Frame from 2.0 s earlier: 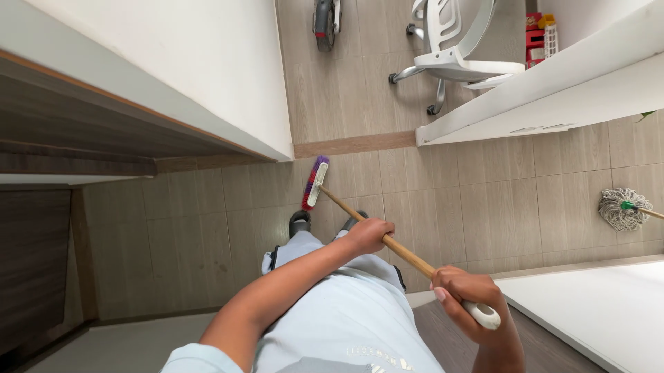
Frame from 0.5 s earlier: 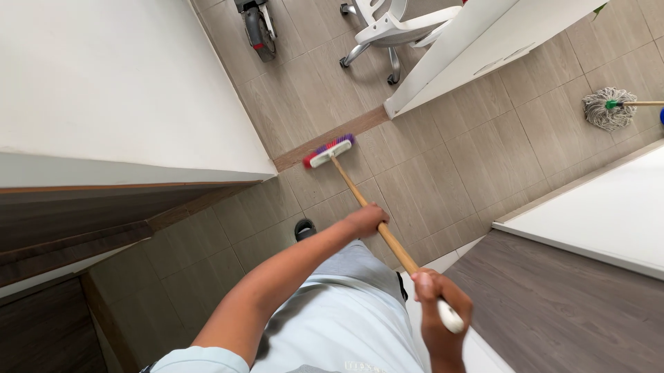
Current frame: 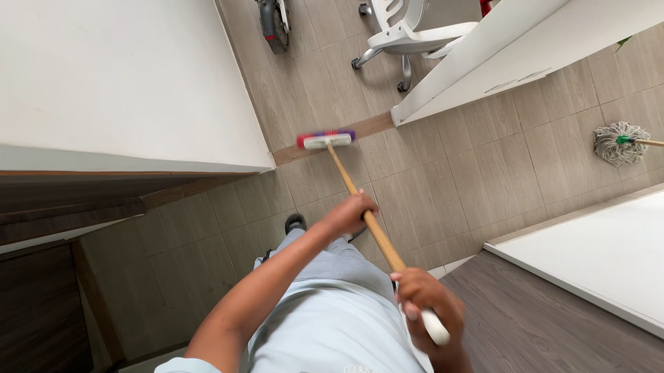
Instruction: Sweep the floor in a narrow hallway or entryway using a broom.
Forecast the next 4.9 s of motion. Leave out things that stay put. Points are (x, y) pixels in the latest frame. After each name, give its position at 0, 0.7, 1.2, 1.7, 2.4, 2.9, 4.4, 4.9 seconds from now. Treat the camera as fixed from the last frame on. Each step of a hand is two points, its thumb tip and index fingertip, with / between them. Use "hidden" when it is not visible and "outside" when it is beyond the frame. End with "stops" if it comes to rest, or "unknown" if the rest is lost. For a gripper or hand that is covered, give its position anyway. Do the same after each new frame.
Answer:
wooden-handled broom with red and purple bristles: (351, 186) (338, 182) (311, 160) (351, 134) (366, 142) (325, 152) (326, 157) (313, 225)
left hand: (368, 217)/(375, 215) (360, 219)/(366, 216) (334, 198)/(337, 193) (368, 182)/(375, 173) (405, 155)/(405, 150) (363, 154)/(363, 151) (373, 148)/(370, 150) (369, 176)/(368, 184)
right hand: (407, 294)/(412, 301) (395, 260)/(394, 284) (344, 217)/(348, 239) (424, 176)/(436, 198) (473, 120)/(494, 126) (394, 167)/(412, 171) (391, 165)/(411, 164) (429, 236)/(436, 214)

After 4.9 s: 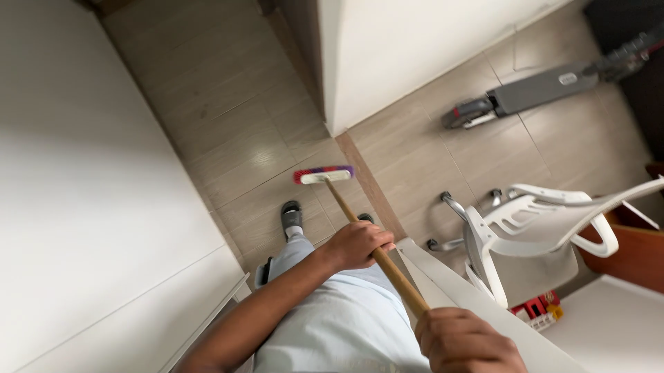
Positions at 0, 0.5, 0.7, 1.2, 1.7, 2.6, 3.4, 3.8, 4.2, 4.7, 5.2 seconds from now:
wooden-handled broom with red and purple bristles: (348, 211) (253, 182) (262, 197) (224, 201) (173, 161) (148, 115) (110, 123) (121, 102) (138, 131) (146, 187) (153, 178)
left hand: (390, 247)/(381, 248) (313, 208)/(306, 205) (332, 218)/(318, 222) (295, 229)/(288, 232) (251, 169)/(243, 179) (224, 132)/(220, 137) (210, 136)/(210, 134) (193, 120)/(192, 122) (210, 137)/(208, 144) (224, 195)/(217, 208) (234, 185)/(223, 194)
right hand: (427, 362)/(450, 363) (302, 268)/(311, 273) (323, 267)/(326, 272) (245, 308)/(263, 319) (166, 219)/(184, 234) (141, 172)/(155, 186) (98, 206)/(128, 198) (95, 160)/(113, 166) (158, 168)/(167, 184) (139, 287)/(144, 297) (149, 239)/(152, 251)

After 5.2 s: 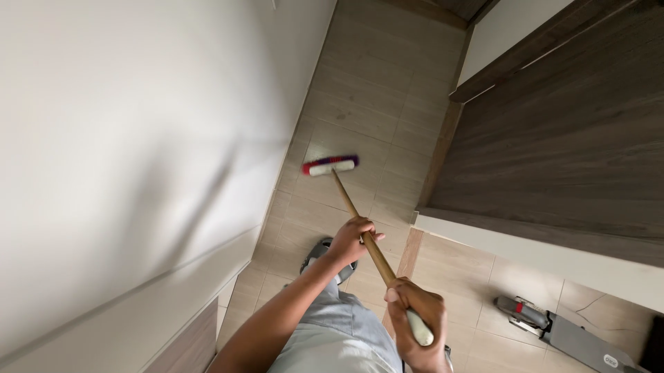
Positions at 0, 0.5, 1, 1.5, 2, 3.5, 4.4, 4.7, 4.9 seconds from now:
wooden-handled broom with red and purple bristles: (352, 208) (344, 168) (313, 135) (320, 115) (330, 176) (341, 224) (359, 259) (362, 250) (352, 218)
left hand: (384, 237)/(367, 237) (382, 200)/(369, 207) (348, 171)/(334, 178) (354, 156)/(343, 162) (354, 209)/(341, 214) (368, 252)/(364, 256) (375, 296)/(362, 296) (376, 289)/(363, 287) (357, 243)/(346, 242)
right hand: (394, 295)/(394, 307) (413, 279)/(411, 309) (352, 203)/(356, 235) (370, 193)/(365, 218) (353, 270)/(362, 286) (409, 345)/(402, 364) outside outside (389, 328)/(391, 336)

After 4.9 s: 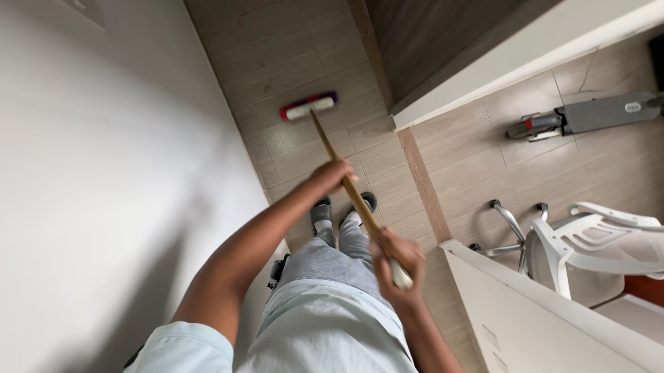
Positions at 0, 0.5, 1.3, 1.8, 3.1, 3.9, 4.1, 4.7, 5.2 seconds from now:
wooden-handled broom with red and purple bristles: (331, 151) (357, 209) (363, 188) (440, 245) (299, 196) (283, 162) (295, 187) (285, 165) (299, 210)
left hand: (356, 180)/(345, 182) (379, 237)/(370, 239) (362, 201)/(353, 204) (444, 262)/(437, 263) (349, 213)/(337, 215) (325, 175)/(321, 180) (342, 201)/(337, 206) (325, 180)/(320, 184) (347, 222)/(341, 228)
right hand: (374, 246)/(380, 253) (418, 336)/(441, 351) (419, 293)/(444, 301) (555, 356)/(585, 367) (327, 290)/(352, 300) (300, 253)/(317, 262) (322, 291)/(344, 295) (315, 279)/(322, 291) (353, 324)/(377, 333)

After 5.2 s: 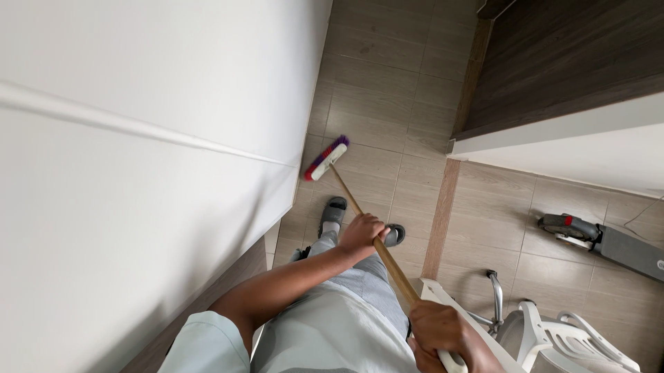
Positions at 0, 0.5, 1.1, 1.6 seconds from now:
wooden-handled broom with red and purple bristles: (356, 206) (347, 206) (342, 200) (336, 197)
left hand: (387, 231)/(378, 236) (389, 227)/(383, 229) (386, 217)/(377, 227) (382, 211)/(376, 215)
right hand: (413, 327)/(440, 341) (460, 327)/(479, 338) (420, 310)/(449, 310) (421, 264)/(415, 262)

